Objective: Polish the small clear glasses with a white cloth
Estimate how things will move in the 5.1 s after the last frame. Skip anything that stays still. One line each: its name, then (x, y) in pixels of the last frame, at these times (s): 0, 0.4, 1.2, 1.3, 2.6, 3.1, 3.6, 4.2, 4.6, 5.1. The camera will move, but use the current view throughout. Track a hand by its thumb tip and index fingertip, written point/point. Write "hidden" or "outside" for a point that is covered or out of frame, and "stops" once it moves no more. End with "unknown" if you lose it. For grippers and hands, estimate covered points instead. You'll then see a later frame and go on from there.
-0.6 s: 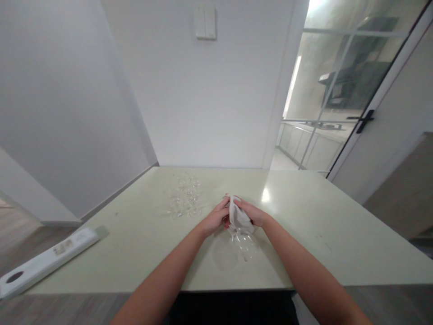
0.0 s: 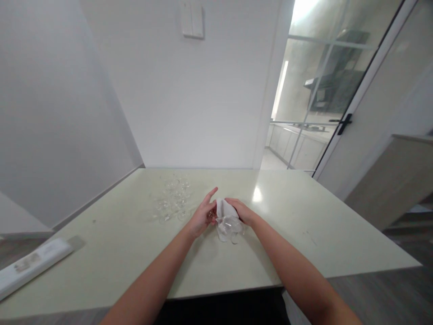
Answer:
white cloth: (227, 217) (235, 203) (242, 200) (241, 201) hidden hidden (235, 212) (232, 214) (224, 207) (226, 207)
clear stemmed glass: (228, 226) (226, 251) (224, 206) (224, 207) (226, 279) (230, 235) (219, 201) (221, 208) stops
left hand: (219, 201)/(217, 189) (226, 213)/(231, 200) (207, 196)/(209, 196) (209, 197)/(211, 198) (237, 237)/(250, 229) (224, 206)/(227, 193) (202, 195)/(203, 195) (212, 202)/(214, 204) (209, 203)/(213, 202) (209, 199)/(212, 200)
right hand: (225, 200)/(225, 208) (241, 186)/(238, 187) (250, 182)/(237, 184) (250, 181)/(234, 185) unknown

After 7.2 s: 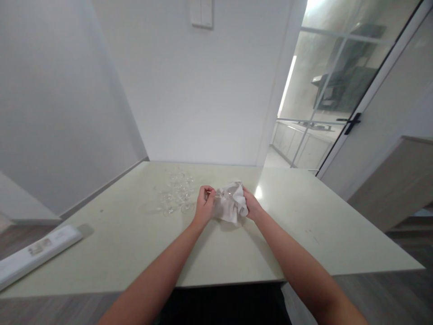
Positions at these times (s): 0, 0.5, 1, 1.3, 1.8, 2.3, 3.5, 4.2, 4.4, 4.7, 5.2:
white cloth: (231, 204) (233, 214) (232, 217) (231, 218) (233, 214) (233, 214) (234, 214) (234, 221) (233, 221) (232, 217) (237, 201)
clear stemmed glass: (226, 195) (230, 204) (229, 204) (228, 204) (229, 204) (229, 204) (230, 204) (230, 209) (230, 210) (229, 205) (229, 195)
left hand: (215, 191)/(213, 192) (220, 197)/(220, 197) (217, 197)/(217, 196) (215, 196)/(215, 195) (217, 196)/(217, 195) (217, 196)/(214, 195) (218, 197)/(216, 196) (220, 193)/(220, 203) (220, 193)/(220, 204) (217, 190)/(218, 200) (226, 197)/(223, 200)
right hand: (237, 190)/(234, 190) (231, 204)/(231, 202) (229, 212)/(227, 206) (230, 208)/(228, 197) (231, 206)/(230, 201) (230, 204)/(229, 201) (230, 207)/(230, 199) (230, 215)/(228, 206) (230, 215)/(227, 207) (232, 203)/(232, 193) (239, 188)/(232, 190)

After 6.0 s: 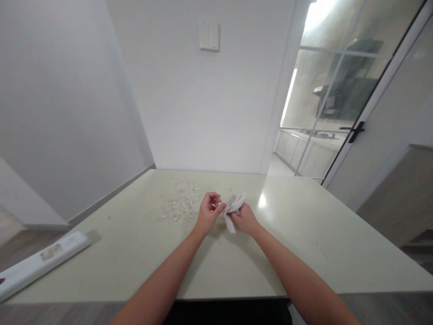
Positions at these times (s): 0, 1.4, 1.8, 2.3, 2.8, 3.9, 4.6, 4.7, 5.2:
white cloth: (233, 209) (228, 222) (228, 221) (228, 223) (241, 211) (234, 209) (236, 209) (235, 211) (257, 198)
clear stemmed glass: (225, 207) (225, 207) (226, 206) (227, 208) (228, 203) (225, 203) (231, 204) (231, 204) (254, 202)
left hand: (225, 204)/(219, 199) (228, 208)/(223, 196) (230, 210)/(222, 195) (231, 210)/(225, 197) (222, 204)/(215, 188) (230, 207)/(216, 194) (230, 213)/(230, 194) (230, 216)/(230, 194) (236, 221)/(234, 203)
right hand: (228, 213)/(228, 209) (223, 220)/(218, 205) (224, 219)/(218, 209) (225, 219)/(219, 209) (243, 194)/(238, 197) (228, 219)/(225, 199) (232, 213)/(233, 198) (231, 213)/(231, 199) (254, 189)/(263, 182)

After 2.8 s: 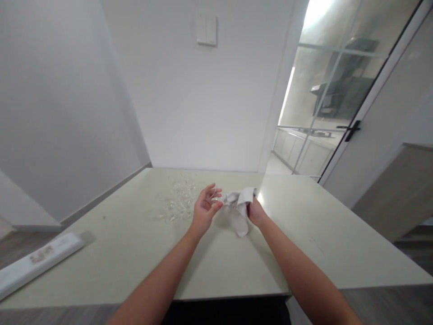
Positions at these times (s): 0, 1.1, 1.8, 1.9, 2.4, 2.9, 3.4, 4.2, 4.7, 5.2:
white cloth: (240, 209) (233, 208) (235, 207) (234, 210) (256, 196) (261, 195) (265, 194) (277, 185) stops
clear stemmed glass: (227, 201) (224, 201) (230, 203) (231, 203) (253, 201) (258, 203) (258, 200) stops
left hand: (221, 203)/(214, 187) (229, 206)/(215, 193) (229, 212)/(229, 192) (229, 214)/(229, 193) (235, 220)/(233, 202) (237, 230)/(238, 222) (237, 230)/(237, 223) (234, 221)/(235, 213) (205, 195)/(200, 186) (203, 195)/(202, 186)
right hand: (242, 192)/(236, 196) (227, 218)/(224, 198) (231, 211)/(232, 196) (230, 212)/(230, 198) (253, 188)/(262, 180) (258, 186)/(267, 181) (262, 186)/(269, 181) (284, 181)/(283, 176) (276, 184)/(278, 174) (270, 187)/(272, 176)

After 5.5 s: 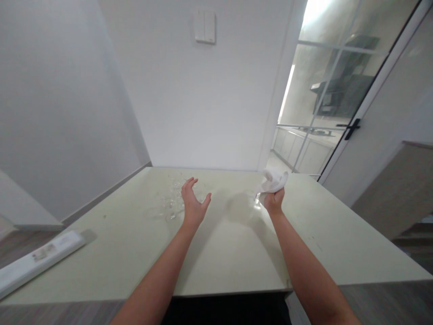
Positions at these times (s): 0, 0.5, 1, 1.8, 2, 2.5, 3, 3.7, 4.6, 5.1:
white cloth: (267, 184) (256, 187) (230, 216) (235, 213) (236, 215) (230, 218) (232, 217) (234, 215) (236, 219) (234, 215)
clear stemmed glass: (197, 197) (208, 195) (225, 208) (228, 202) (228, 206) (225, 208) (226, 207) (225, 203) stops
left hand: (209, 194)/(198, 181) (214, 198)/(203, 188) (219, 211)/(226, 196) (216, 196)/(217, 203) (222, 205)/(221, 199) (215, 197)/(217, 205) (219, 200)/(217, 205) (217, 200)/(218, 200) (223, 206)/(221, 199) (214, 197)/(217, 202)

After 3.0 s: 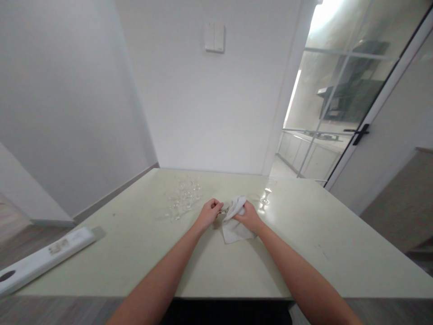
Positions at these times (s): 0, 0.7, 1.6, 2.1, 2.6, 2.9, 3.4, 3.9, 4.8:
white cloth: (235, 220) (238, 218) (239, 222) (238, 218) (235, 216) (237, 212) (242, 220) (240, 221) (239, 222)
clear stemmed glass: (229, 210) (229, 206) (229, 208) (229, 205) (229, 205) (227, 202) (233, 212) stops
left hand: (222, 202)/(220, 208) (220, 203)/(222, 203) (226, 208)/(225, 202) (218, 199)/(220, 204) (218, 199)/(220, 206) (213, 196)/(216, 202) (220, 202)/(222, 207) (217, 198)/(219, 204) (218, 199)/(221, 202)
right hand: (230, 214)/(233, 206) (234, 207)/(235, 200) (239, 199)/(234, 202) (233, 212)/(234, 202) (236, 205)/(235, 201) (243, 198)/(239, 196) (237, 213)/(236, 212) (236, 211)/(232, 212) (234, 213)/(231, 213)

